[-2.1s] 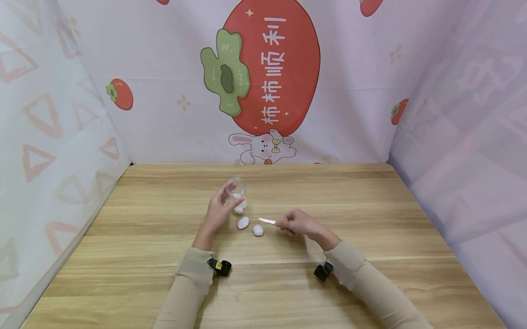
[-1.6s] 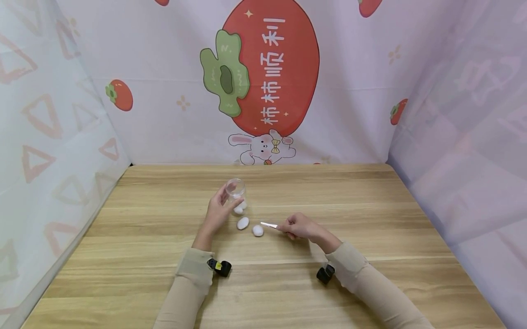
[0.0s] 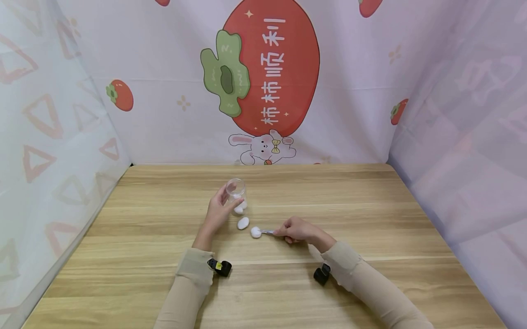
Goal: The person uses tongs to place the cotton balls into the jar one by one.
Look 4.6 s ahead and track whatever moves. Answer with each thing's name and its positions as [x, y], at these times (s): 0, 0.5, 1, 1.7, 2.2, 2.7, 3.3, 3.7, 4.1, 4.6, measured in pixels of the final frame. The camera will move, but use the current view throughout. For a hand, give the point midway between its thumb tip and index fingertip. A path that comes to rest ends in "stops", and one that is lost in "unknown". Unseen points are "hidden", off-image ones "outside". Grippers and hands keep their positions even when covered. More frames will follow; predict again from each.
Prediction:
metal tongs: [273, 232] [272, 235] [276, 232] [275, 221] [273, 215] [271, 209] [266, 200] [263, 198] [259, 192] [255, 190]
white cotton ball: [256, 232] [255, 233] [257, 230] [255, 218] [254, 212] [250, 203] [245, 194] [243, 191] [240, 186] [236, 186]
right hand: [278, 239] [278, 238] [282, 236] [281, 228] [280, 223] [277, 214] [270, 206] [268, 203] [264, 199] [260, 197]

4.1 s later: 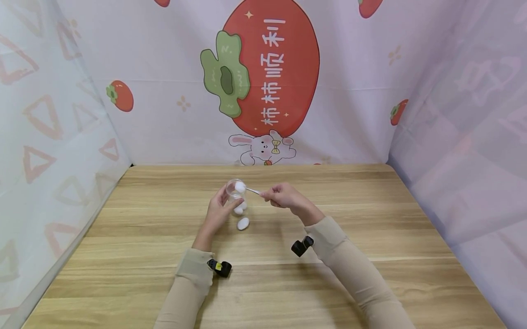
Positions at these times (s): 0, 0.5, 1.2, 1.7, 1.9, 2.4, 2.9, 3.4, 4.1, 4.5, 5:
metal tongs: [259, 193] [255, 191] [255, 190] [258, 195] [259, 196] [260, 202] [261, 205] [263, 211] [263, 221] [263, 225] [261, 229]
right hand: [264, 199] [260, 198] [259, 197] [262, 201] [262, 204] [264, 209] [265, 213] [266, 218] [268, 227] [269, 231] [268, 235]

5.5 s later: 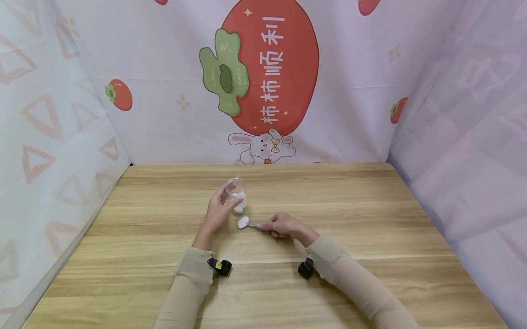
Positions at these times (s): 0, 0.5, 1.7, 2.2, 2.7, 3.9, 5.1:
clear jar: [237, 196] [238, 196] [237, 196] [240, 198] [245, 201] [259, 213] [259, 211]
metal tongs: [259, 227] [258, 226] [262, 223] [270, 218] [275, 214] [278, 204] [286, 204]
white cotton ball: [243, 222] [243, 222] [245, 219] [252, 212] [256, 206] [258, 197] [258, 207]
left hand: [237, 190] [236, 190] [236, 190] [241, 192] [247, 196] [260, 207] [261, 207]
right hand: [265, 233] [262, 231] [266, 229] [274, 225] [280, 220] [283, 211] [286, 208]

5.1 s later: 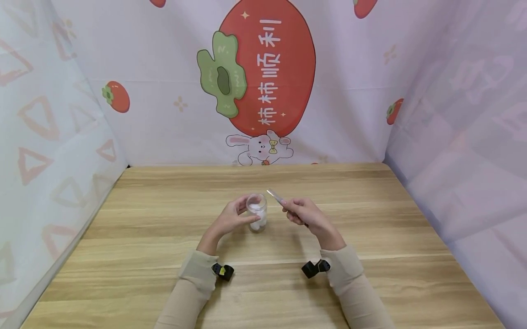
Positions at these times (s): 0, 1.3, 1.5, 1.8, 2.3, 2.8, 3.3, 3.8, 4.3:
metal tongs: [284, 205] [290, 203] [290, 205] [291, 207] [290, 209] [288, 213] [286, 220] [283, 222] [283, 223]
right hand: [283, 208] [287, 205] [288, 206] [290, 207] [290, 209] [286, 214] [285, 218] [284, 219] [283, 222]

